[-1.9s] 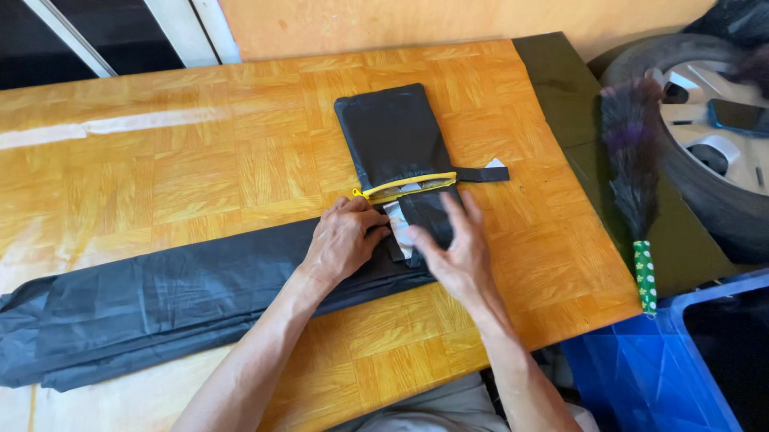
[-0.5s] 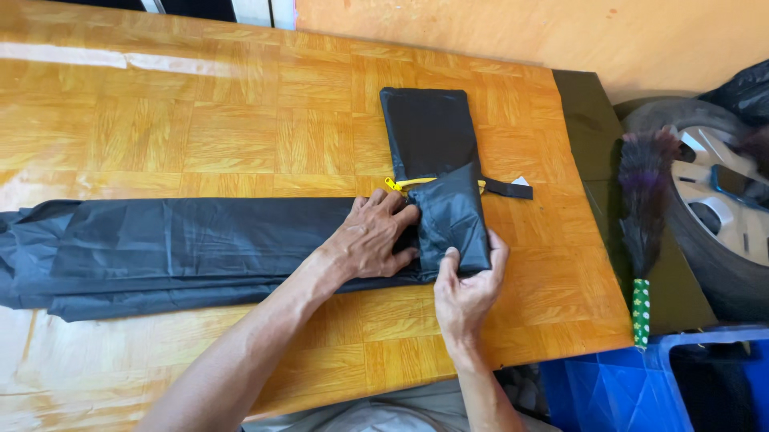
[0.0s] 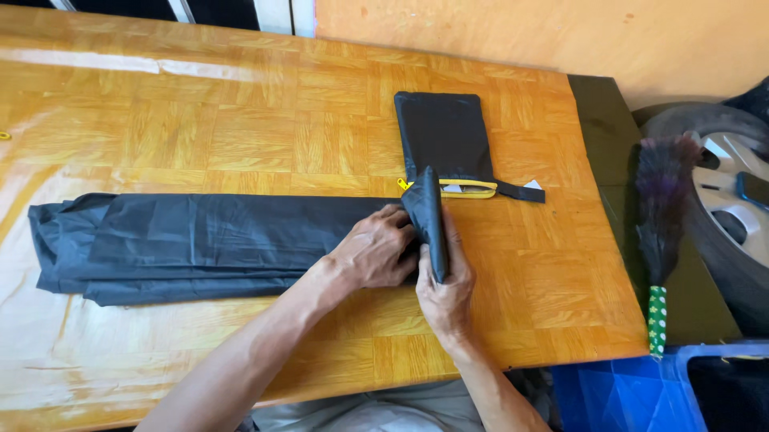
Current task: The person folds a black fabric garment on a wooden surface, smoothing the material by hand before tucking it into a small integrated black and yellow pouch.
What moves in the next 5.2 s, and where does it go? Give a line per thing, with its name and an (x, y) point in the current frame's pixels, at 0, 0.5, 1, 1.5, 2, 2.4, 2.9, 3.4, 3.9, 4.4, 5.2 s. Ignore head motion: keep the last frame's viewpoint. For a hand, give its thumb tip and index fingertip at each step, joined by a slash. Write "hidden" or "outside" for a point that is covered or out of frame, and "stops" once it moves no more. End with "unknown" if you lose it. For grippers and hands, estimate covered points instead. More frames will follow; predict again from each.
black fabric garment: (240, 244) (239, 245) (242, 245) (233, 249) (325, 238) (332, 235) (360, 230) stops
left hand: (422, 258)/(407, 244) (372, 291)/(373, 260) (363, 305)/(355, 286) (338, 302)/(345, 298) (411, 302)/(429, 288) (416, 301)/(429, 234) (439, 288)/(436, 228) (437, 288)/(434, 231) stops
right hand: (429, 247)/(445, 210) (385, 285)/(385, 210) (369, 235)/(363, 216) (340, 244)/(331, 204) (425, 244)/(422, 203) (427, 243)/(428, 205) (456, 230)/(467, 193) (448, 230)/(453, 194) (447, 234)/(451, 196) (506, 188)/(498, 197) (489, 190)/(497, 189)

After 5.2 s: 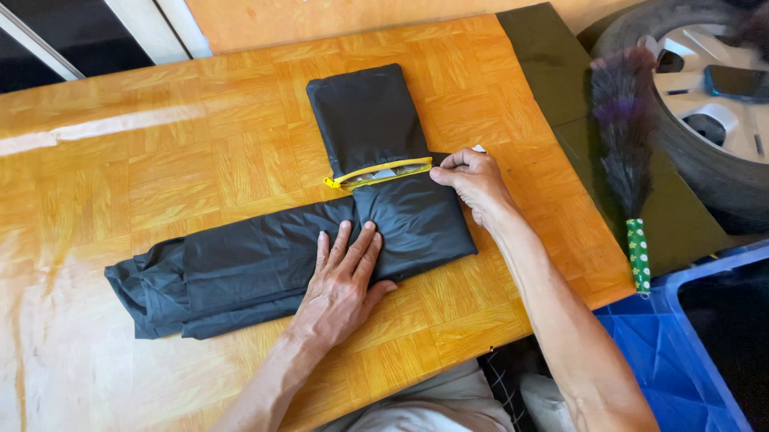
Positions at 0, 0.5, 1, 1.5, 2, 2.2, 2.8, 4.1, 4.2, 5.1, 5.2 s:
left hand: (395, 288)/(380, 237) (394, 288)/(382, 236) (397, 288)/(366, 273) (387, 286)/(372, 280) (376, 286)/(374, 286) (350, 294)/(345, 278) (364, 270)/(342, 262) (300, 266)/(261, 223) (320, 261)/(272, 217) (374, 244)/(362, 214) (375, 243)/(363, 214)
right hand: (433, 168)/(442, 163) (372, 227)/(397, 180) (370, 234)/(380, 183) (364, 227)/(366, 182) (364, 237)/(362, 189) (366, 240)/(362, 193) (363, 241)/(364, 190) (354, 246)/(347, 201) (356, 244)/(349, 198) (420, 197)/(440, 169) (424, 180)/(445, 169)

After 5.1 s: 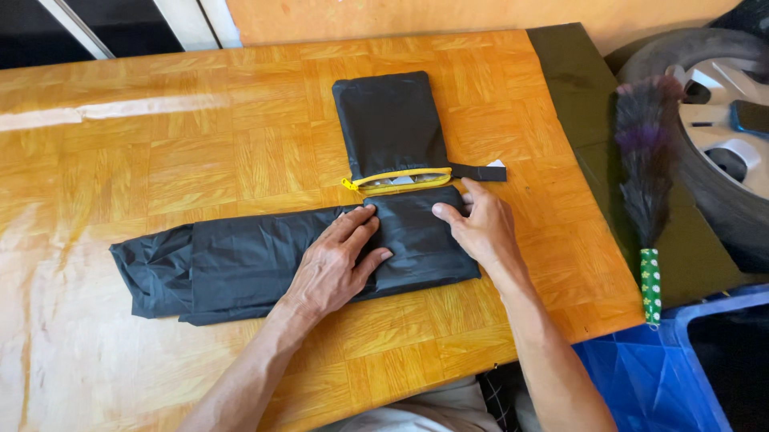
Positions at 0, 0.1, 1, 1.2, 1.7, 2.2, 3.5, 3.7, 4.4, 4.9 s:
black pouch with yellow zipper: (392, 131) (392, 131) (392, 131) (392, 131) (392, 131) (392, 131) (392, 131) (392, 131) (391, 129) (353, 106)
left hand: (388, 252)/(378, 221) (389, 251)/(379, 221) (384, 245)/(374, 211) (386, 250)/(377, 213) (387, 251)/(377, 212) (388, 256)/(377, 213) (391, 283)/(387, 231) stops
right hand: (436, 208)/(458, 182) (441, 191)/(462, 182) (391, 240)/(410, 196) (395, 242)/(413, 195) (393, 241)/(409, 197) (385, 245)/(410, 184) (387, 248)/(405, 188) (385, 248)/(405, 186) (443, 188)/(444, 180) (446, 191)/(438, 183)

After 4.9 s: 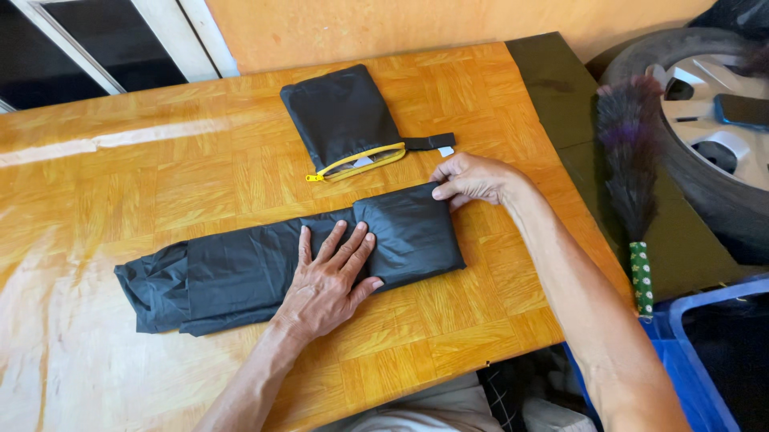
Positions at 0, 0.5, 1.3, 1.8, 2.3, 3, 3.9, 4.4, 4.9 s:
black fabric garment: (291, 264) (288, 264) (288, 264) (293, 263) (293, 261) (293, 259) (342, 249) (352, 255) (294, 256)
left hand: (381, 283)/(372, 237) (379, 282)/(374, 237) (368, 263)/(359, 222) (367, 264)/(358, 221) (347, 282)/(326, 258) (250, 260)/(235, 274) (261, 272)/(258, 234) (263, 308)/(301, 244) (237, 287)/(196, 259)
right hand: (433, 196)/(426, 189) (366, 236)/(381, 192) (369, 237)/(379, 196) (375, 239)/(374, 198) (365, 221)/(352, 200) (364, 226)/(359, 200) stops

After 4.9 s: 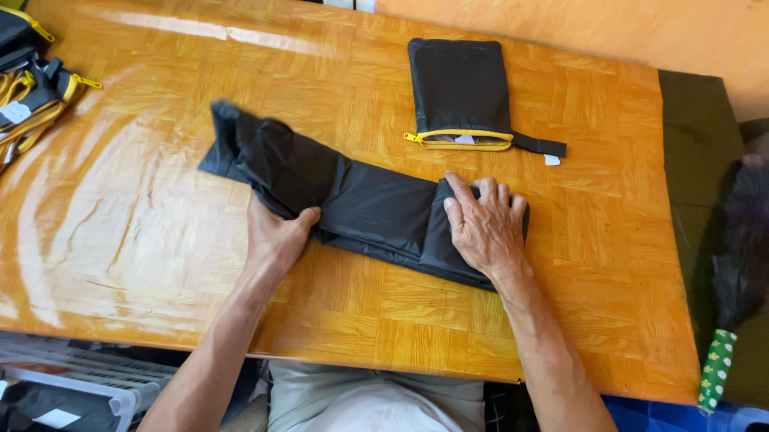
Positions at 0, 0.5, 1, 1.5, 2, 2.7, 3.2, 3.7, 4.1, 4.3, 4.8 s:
black fabric garment: (373, 204) (368, 212) (364, 211) (367, 213) (424, 226) (425, 223) stops
left hand: (312, 212)/(285, 172) (314, 216)/(273, 187) (314, 216)/(274, 184) (315, 204)/(294, 182) (337, 219)/(362, 177) (362, 254)/(390, 183) (409, 213)/(435, 178) (423, 227)/(435, 188) (424, 246)/(438, 190) (423, 265)/(440, 185) (437, 250)/(447, 193)
right hand: (448, 202)/(450, 175) (436, 202)/(437, 172) (361, 182)/(338, 160) (358, 185)/(334, 163) (379, 194)/(368, 175) (444, 211)/(452, 177) (444, 208)/(453, 173) (455, 202)/(467, 167) (447, 204)/(458, 168) (444, 203)/(455, 168) (437, 207)/(451, 171)

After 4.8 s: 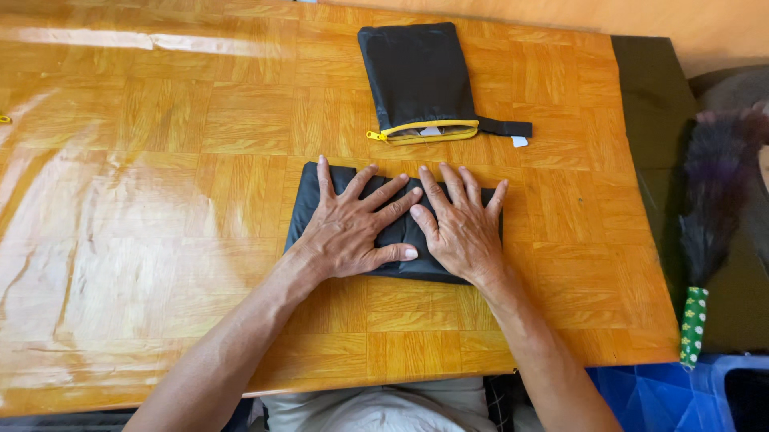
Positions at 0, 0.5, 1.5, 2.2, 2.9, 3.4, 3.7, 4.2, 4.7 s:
black fabric garment: (396, 226) (400, 227) (398, 226) (372, 221) (352, 228) (341, 225) (337, 227) (328, 233) (346, 218)
left hand: (418, 256)/(420, 193) (422, 257)/(418, 193) (399, 235)/(412, 190) (372, 224)/(383, 181) (339, 191)/(333, 207) (325, 252)/(327, 213) (322, 252)/(295, 229) (314, 228)/(269, 185) (336, 244)/(305, 175)
right hand: (412, 209)/(421, 169) (450, 204)/(476, 172) (529, 254)/(508, 222) (390, 256)/(411, 230) (342, 280)/(360, 208) (333, 175)/(337, 147) (299, 184)/(309, 159) (285, 196)/(309, 161) (360, 194)/(425, 100)

